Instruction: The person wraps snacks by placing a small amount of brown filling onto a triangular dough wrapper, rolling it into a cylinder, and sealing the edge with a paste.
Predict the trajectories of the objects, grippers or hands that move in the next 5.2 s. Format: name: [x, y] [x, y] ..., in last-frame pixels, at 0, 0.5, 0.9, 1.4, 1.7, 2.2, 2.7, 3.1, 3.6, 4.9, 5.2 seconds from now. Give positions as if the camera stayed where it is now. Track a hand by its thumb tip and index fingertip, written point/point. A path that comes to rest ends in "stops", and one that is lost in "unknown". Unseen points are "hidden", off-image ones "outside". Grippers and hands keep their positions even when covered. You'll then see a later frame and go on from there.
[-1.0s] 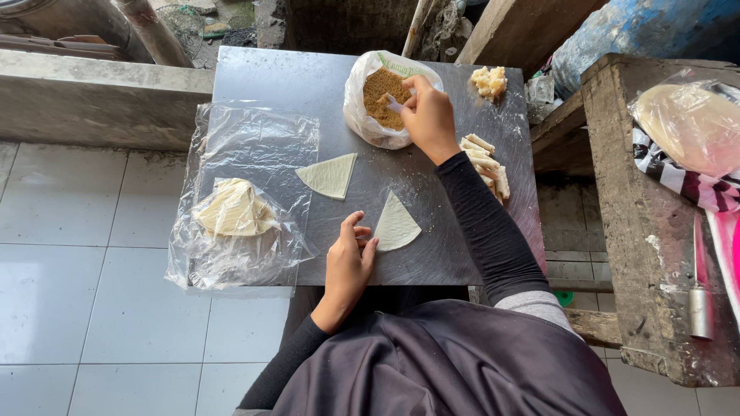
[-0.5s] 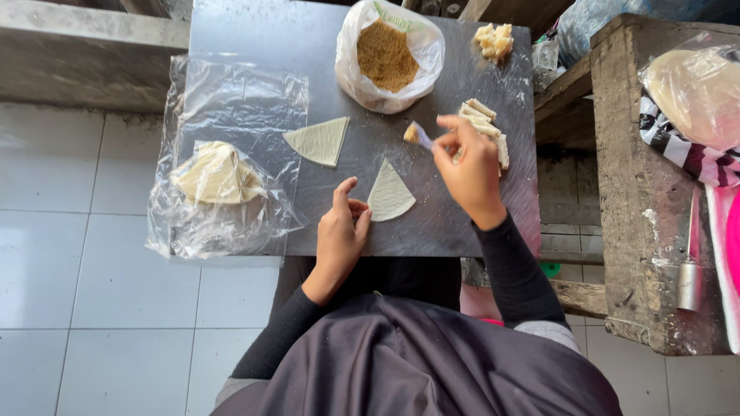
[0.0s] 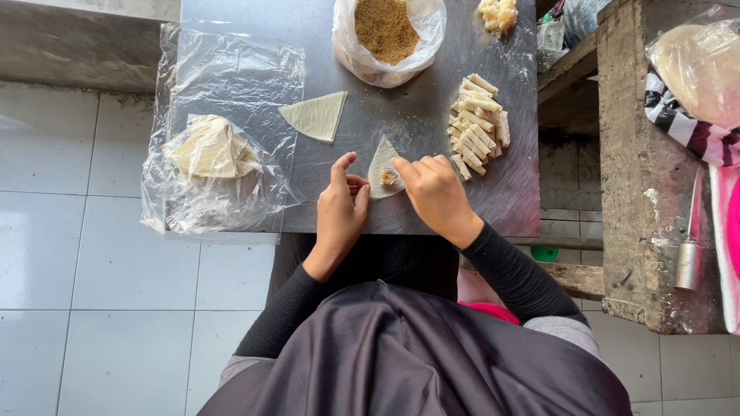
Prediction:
small clear plastic scoop: [392, 177] [383, 177] [394, 175] [402, 36] [380, 52] [392, 38] stops
triangular dough wrapper: [385, 170] [385, 170] [385, 170] [385, 170] [385, 170] [385, 170] [390, 164] [391, 161] [390, 161] [385, 152] [388, 151]
left hand: [366, 186]/[350, 155] [364, 182]/[353, 153] [372, 181]/[360, 152] [378, 182]/[369, 154] [381, 182]/[370, 152] [381, 181]/[373, 153] [380, 182]/[376, 156] [389, 195]/[385, 159] [385, 184]/[392, 160] [388, 168]/[377, 134] [380, 176]/[388, 152]
right hand: [407, 179]/[396, 160] [399, 175]/[393, 165] [407, 163]/[406, 165] [422, 44]/[418, 27] [397, 42]/[391, 17] [414, 114]/[411, 91] [406, 180]/[411, 156] [397, 177]/[399, 156] [398, 192]/[404, 147] [390, 169]/[389, 134] [393, 173]/[395, 139]

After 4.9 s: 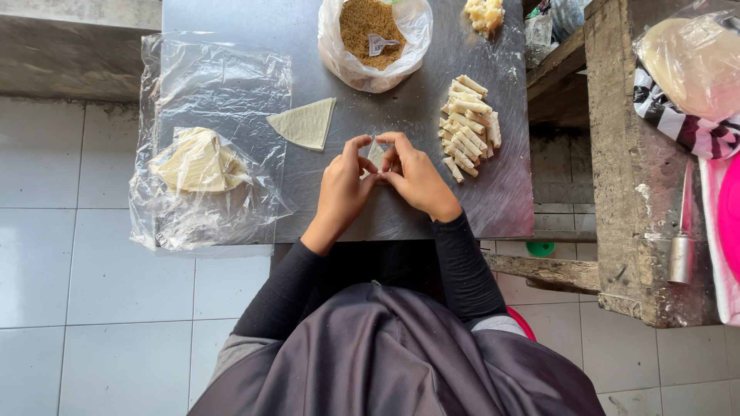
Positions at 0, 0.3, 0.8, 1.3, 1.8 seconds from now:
left hand: [380, 174]/[367, 141] [373, 182]/[379, 158] [379, 169]/[369, 142] [371, 167]/[369, 149] [368, 169]/[373, 150]

